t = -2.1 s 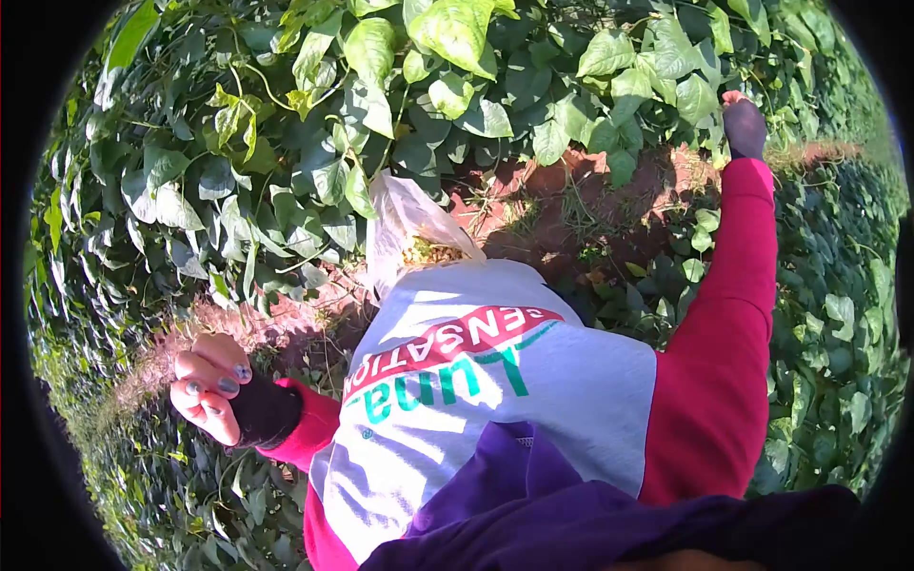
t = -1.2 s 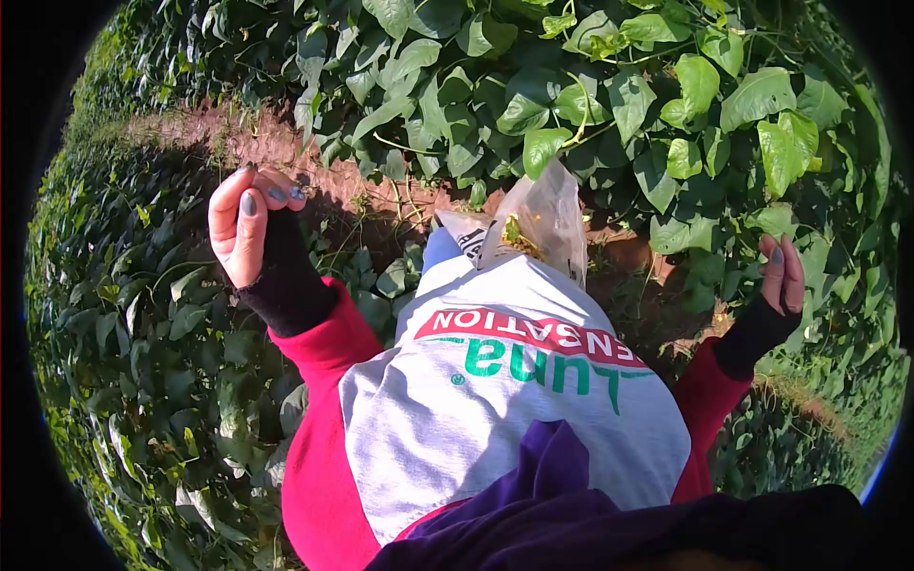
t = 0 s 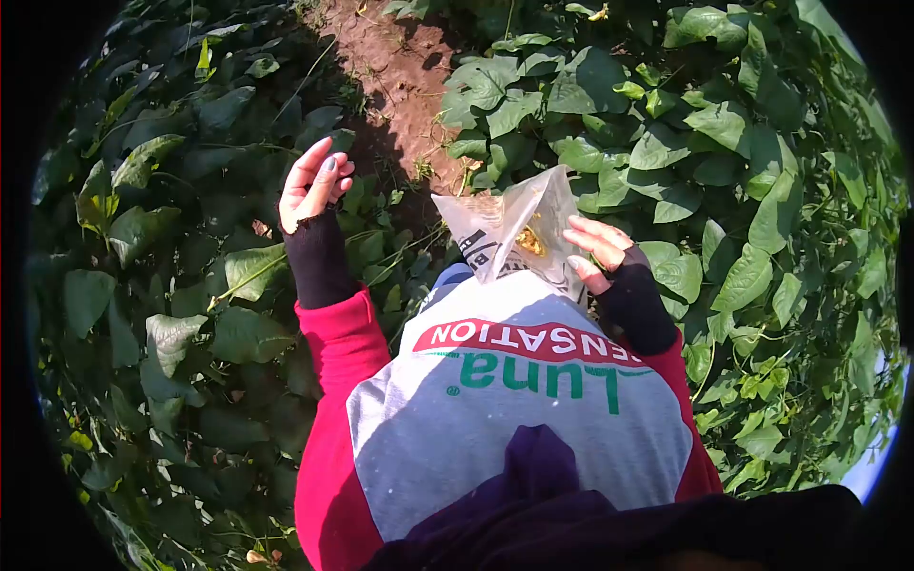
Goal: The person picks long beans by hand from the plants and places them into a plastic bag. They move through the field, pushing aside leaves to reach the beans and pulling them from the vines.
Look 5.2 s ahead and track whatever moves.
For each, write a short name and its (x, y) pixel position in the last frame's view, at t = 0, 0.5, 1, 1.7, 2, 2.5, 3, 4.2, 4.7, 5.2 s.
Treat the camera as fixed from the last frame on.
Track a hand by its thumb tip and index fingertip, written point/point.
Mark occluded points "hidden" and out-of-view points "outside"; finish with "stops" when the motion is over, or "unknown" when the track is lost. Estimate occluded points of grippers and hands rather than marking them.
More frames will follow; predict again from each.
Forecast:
translucent plastic bag: (517, 231) (418, 37) stops
left hand: (330, 162)/(326, 143) (508, 50)/(507, 37) (592, 15)/(587, 12) (491, 11)/(488, 14) (444, 13)/(440, 27) outside outside unknown
right hand: (580, 264)/(573, 236) (619, 114)/(613, 83) (615, 23)/outside (613, 11)/outside outside unknown

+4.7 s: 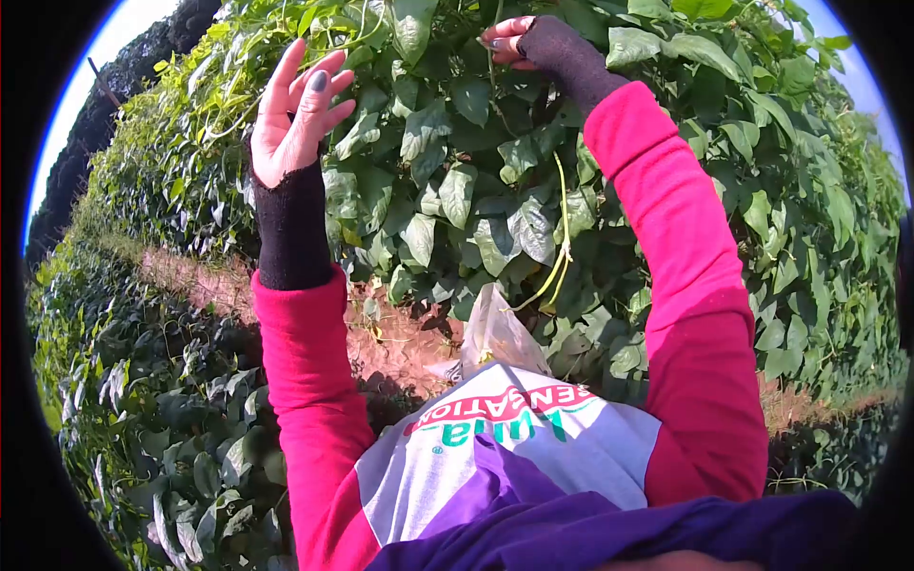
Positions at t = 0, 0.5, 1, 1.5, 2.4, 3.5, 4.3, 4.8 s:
long green bean pod: (494, 79) (579, 112) (569, 193) (591, 185) (543, 171) (513, 136) stops
left hand: (320, 76)/(303, 45) (400, 109)/(374, 58) (420, 103)/(426, 85) (508, 113)/(504, 93) (478, 147)/(483, 137) (420, 198)/(427, 183) (230, 329)/(236, 320) (208, 317)/(213, 312)
right hand: (493, 46)/(485, 38) (567, 22)/(558, 15) (615, 184)/(586, 143) (637, 259)/(621, 241) (507, 263)/(504, 245) (353, 238)/(344, 219) (272, 194)/(283, 165) (285, 309)/(282, 304)

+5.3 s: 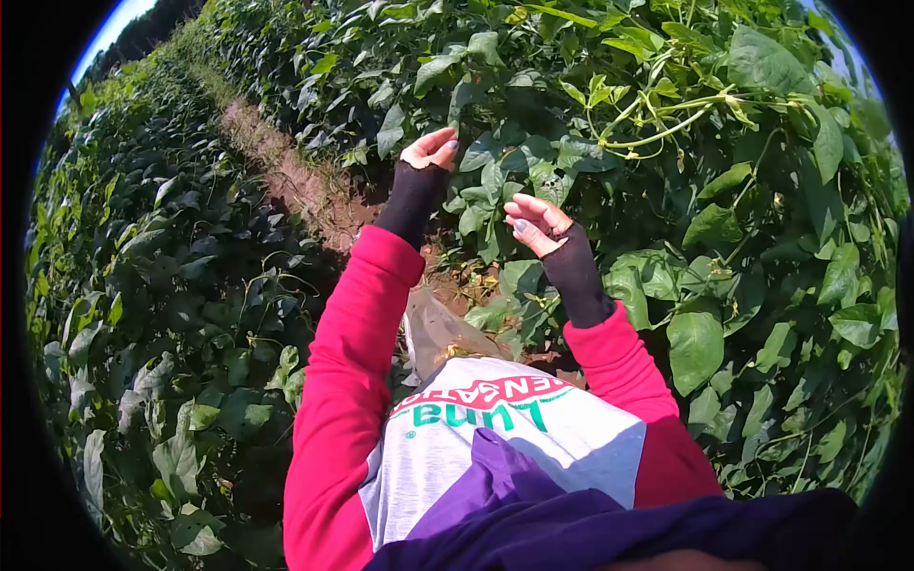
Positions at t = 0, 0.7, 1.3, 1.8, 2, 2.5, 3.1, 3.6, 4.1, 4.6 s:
left hand: (457, 145)/(453, 133) (420, 11)/(430, 2) outside outside outside (457, 2)/outside (405, 103)/(415, 100) (334, 135)/(340, 131) (301, 124)/(307, 120) (236, 120)/(238, 117)
right hand: (521, 224)/(516, 199) (491, 83)/(490, 74) (470, 99)/(481, 87) (406, 204)/(409, 196) (403, 215)/(404, 205) (452, 221)/(458, 218) (468, 86)/(478, 70) (483, 78)/(487, 75) (446, 90)/(458, 72) (333, 106)/(333, 95)

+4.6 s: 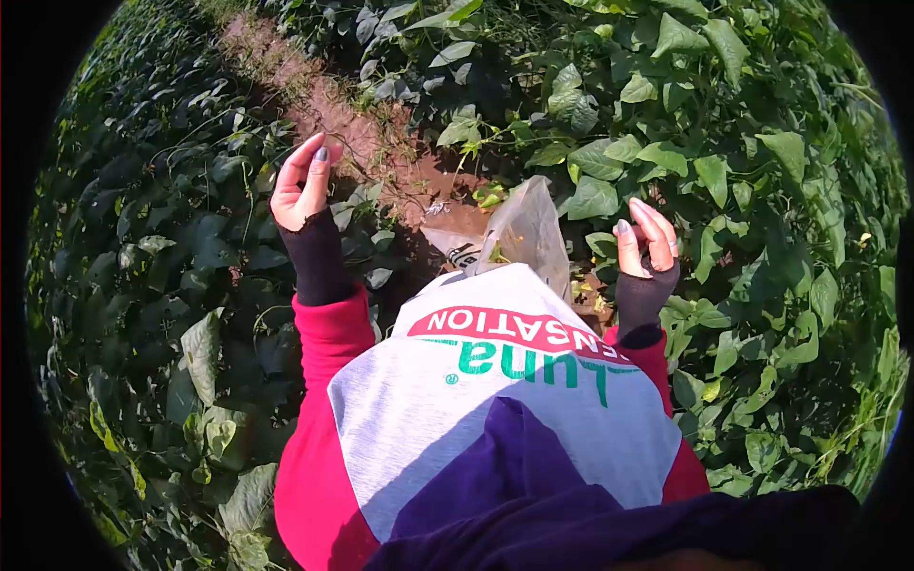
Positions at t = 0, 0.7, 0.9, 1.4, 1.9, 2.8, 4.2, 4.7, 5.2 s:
left hand: (323, 154)/(321, 137) outside outside outside outside (397, 15)/(409, 16) outside outside (411, 43)/(414, 50)
right hand: (624, 230)/(632, 209) outside outside outside outside outside outside outside outside

